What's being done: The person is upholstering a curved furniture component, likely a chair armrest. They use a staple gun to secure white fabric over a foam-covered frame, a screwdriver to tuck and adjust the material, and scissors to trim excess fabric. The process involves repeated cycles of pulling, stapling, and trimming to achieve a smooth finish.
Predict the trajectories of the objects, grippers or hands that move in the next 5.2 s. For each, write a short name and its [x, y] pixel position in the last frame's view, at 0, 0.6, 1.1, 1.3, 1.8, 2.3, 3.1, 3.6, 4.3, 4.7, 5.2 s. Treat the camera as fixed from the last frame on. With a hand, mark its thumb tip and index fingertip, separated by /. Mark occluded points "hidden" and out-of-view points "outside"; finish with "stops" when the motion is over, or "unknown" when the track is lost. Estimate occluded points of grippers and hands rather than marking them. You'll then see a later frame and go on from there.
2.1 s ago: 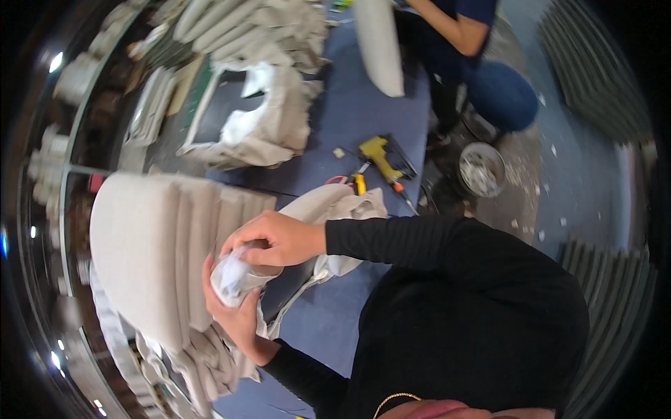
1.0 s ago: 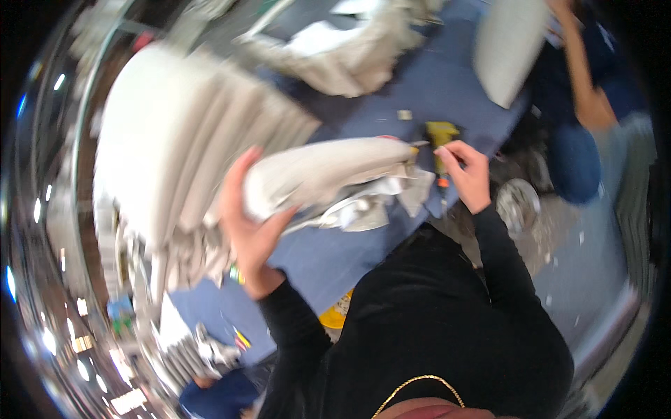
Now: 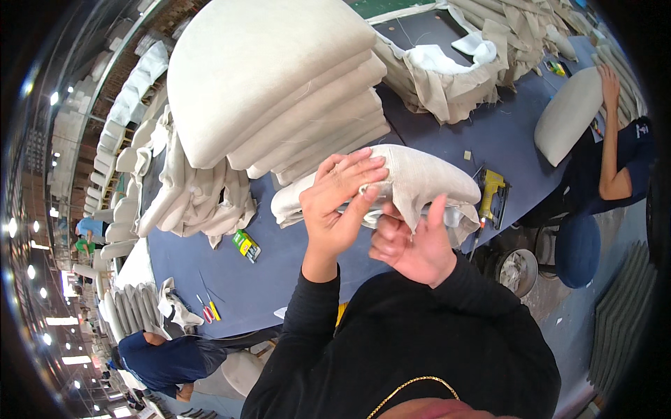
beige fabric-covered seat cushion: [388, 189] [387, 188] [386, 207] [391, 206] [403, 212] [389, 204] [368, 213] [398, 221] [367, 223] [343, 234] [335, 234]
small beige square block: [468, 155] [468, 155] [468, 155] [468, 155] [468, 155] [468, 155] [468, 155] [461, 151] [404, 209] [346, 230] [349, 237]
left hand: [374, 185]/[380, 173] [356, 217]/[366, 204] [375, 252]/[377, 198] [382, 247]/[396, 206] [388, 219]/[400, 215] [400, 252]/[378, 165] [285, 271]/[259, 233] [392, 297]/[345, 252] [412, 225]/[373, 184] [387, 236]/[358, 202] [386, 243]/[355, 210]
right hand: [440, 186]/[385, 212] [389, 224]/[366, 204] [393, 269]/[367, 242] [400, 267]/[376, 249] [408, 266]/[381, 230] [384, 240]/[372, 202] [446, 225]/[445, 224] [456, 156]/[465, 157] [439, 203]/[441, 221] [383, 224]/[405, 239] [382, 237]/[410, 242]

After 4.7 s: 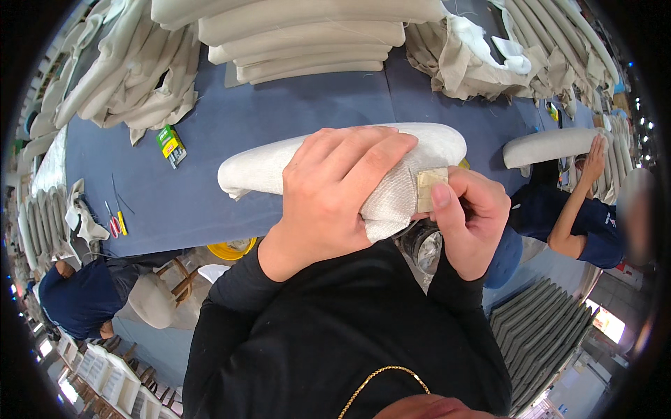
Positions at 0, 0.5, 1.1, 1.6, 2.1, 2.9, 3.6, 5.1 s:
beige fabric-covered seat cushion: [356, 173] [344, 170] [393, 112] [394, 101] [376, 106] [377, 110] [396, 102] [428, 140]
yellow pneumatic staple gun: [464, 173] [464, 173] [464, 173] [456, 173] [461, 157] [432, 166] [421, 160] [447, 177]
small beige square block: [431, 189] [415, 193] [428, 153] hidden hidden [511, 174] [511, 174] [452, 155]
left hand: [411, 195]/[403, 143] [409, 204]/[396, 151] [336, 76]/[298, 48] [354, 41]/[320, 16] [372, 42]/[345, 9] [360, 73]/[360, 26] [363, 77]/[366, 32] [400, 167]/[350, 97]
right hand: [426, 184]/[437, 208] [414, 198]/[444, 215] [412, 154]/[410, 160] [436, 175]/[449, 159] [463, 151]/[459, 150] [399, 157]/[375, 139] [383, 156]/[364, 155] [449, 155]/[456, 151]

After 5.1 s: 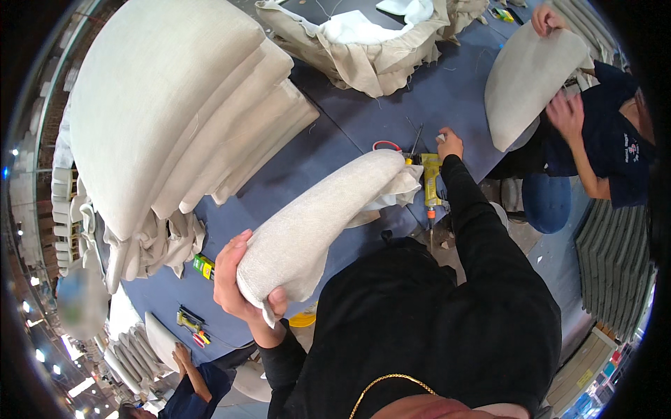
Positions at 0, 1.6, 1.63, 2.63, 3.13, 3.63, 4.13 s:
beige fabric-covered seat cushion: [320, 225] [305, 252] [309, 251] [285, 263] [261, 294] [251, 267] [231, 265]
yellow-handled screwdriver: [410, 158] [410, 158] [410, 158] [422, 130] [303, 208] [207, 287] [260, 268]
small beige square block: [440, 137] [420, 145] [420, 145] hidden hidden hidden hidden
left hand: [285, 285]/[239, 243] [190, 298]/[193, 271] [193, 305]/[198, 275] [206, 248]/[227, 230] [250, 250]/[247, 208] [188, 301]/[198, 278] [258, 283]/[243, 268]
right hand: [438, 140]/[441, 130] [413, 208]/[413, 193] [415, 208]/[415, 194] [426, 139]/[412, 132] [290, 257]/[268, 210] [223, 230]/[210, 190] [209, 226]/[183, 195]

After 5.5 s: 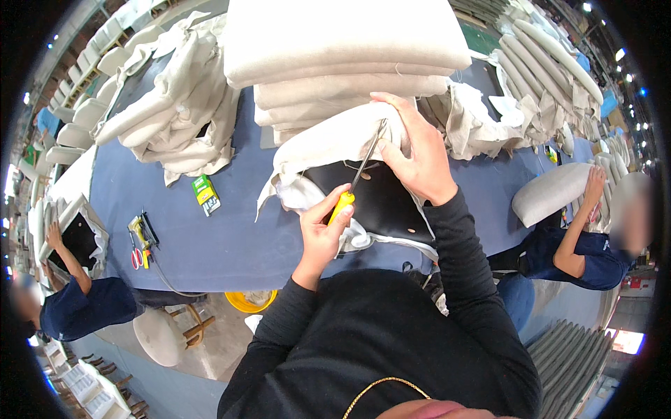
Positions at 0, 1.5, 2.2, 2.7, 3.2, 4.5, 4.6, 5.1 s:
beige fabric-covered seat cushion: [351, 173] [352, 180] [351, 185] [355, 186] [358, 191] [376, 208] [375, 208] [356, 199]
yellow-handled screwdriver: [347, 197] [336, 206] [335, 225] [337, 217] [260, 208] hidden hidden hidden
left hand: [348, 207]/[342, 186] [339, 215]/[334, 189] [324, 222]/[351, 216] [344, 227]/[342, 206] [267, 207]/[265, 204] [333, 167]/[349, 165] [327, 162]/[342, 165] [377, 200]/[371, 182]
right hand: [384, 145]/[381, 98] [391, 142]/[384, 105] [387, 149]/[381, 110] [398, 150]/[392, 110] [417, 159]/[410, 117] [397, 184]/[395, 160] [398, 177]/[389, 160] [363, 131]/[352, 120]

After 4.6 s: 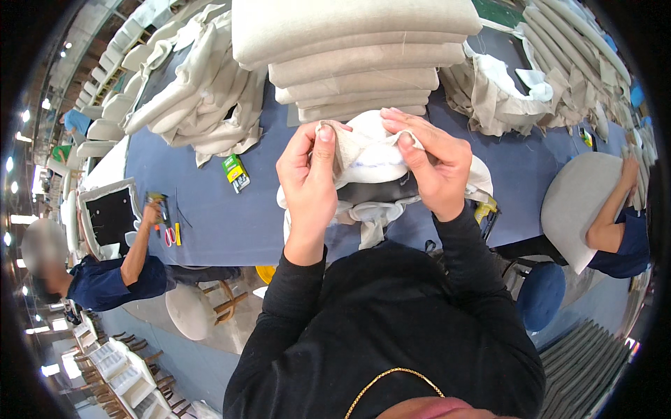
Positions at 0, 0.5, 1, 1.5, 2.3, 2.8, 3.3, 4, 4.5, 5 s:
beige fabric-covered seat cushion: [377, 173] [362, 165] [349, 163] [346, 179] [327, 176] [396, 145] [350, 170] [376, 202] [370, 200] [334, 186]
tuft of white batting: hidden [354, 123] [332, 120] [336, 142] [368, 280] hidden hidden hidden hidden hidden
left hand: [326, 128]/[344, 130] [384, 167]/[371, 145] [320, 138]/[317, 127] [337, 180]/[347, 162] [374, 266]/[378, 260] [297, 276]/[300, 276] [321, 264]/[325, 267] [390, 207]/[389, 156] [376, 209]/[372, 151] [320, 172]/[315, 133]
right hand: [400, 139]/[389, 122] [363, 97]/[353, 87] [346, 96]/[342, 82] [342, 114]/[339, 98] [358, 84]/[357, 72] [474, 48]/[468, 43] [407, 88]/[402, 77] [404, 207]/[406, 189] [399, 199]/[390, 185] [320, 171]/[317, 151]

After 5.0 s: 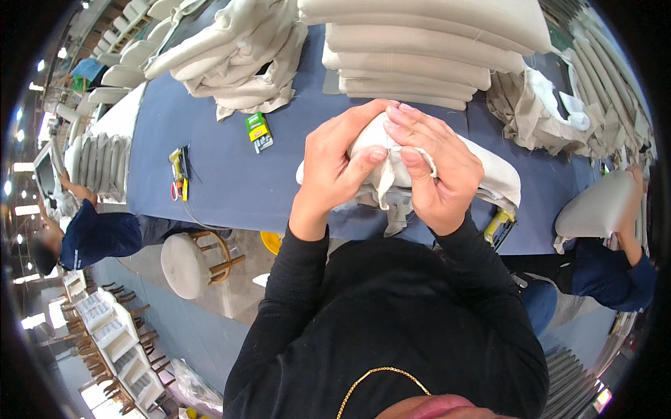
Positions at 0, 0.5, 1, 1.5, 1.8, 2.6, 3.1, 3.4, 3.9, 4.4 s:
beige fabric-covered seat cushion: [404, 168] [400, 157] [406, 161] [389, 162] [393, 160] [429, 177] [483, 162] [491, 159] [485, 157] [465, 146]
left hand: [391, 149]/[387, 106] [389, 154]/[391, 109] [399, 207]/[401, 138] [394, 136]/[396, 129] [388, 173]/[398, 127] [435, 219]/[432, 153] [453, 189]/[446, 132] [487, 161]/[482, 116] [483, 141]/[484, 94] [452, 95]/[465, 74]
right hand: [395, 148]/[394, 125] [395, 151]/[396, 129] [411, 196]/[408, 172] [403, 187]/[396, 166] [411, 181]/[402, 160] [447, 220]/[444, 201] [467, 187]/[463, 170] [497, 151]/[498, 135] [501, 121]/[493, 106] [475, 102]/[475, 83]

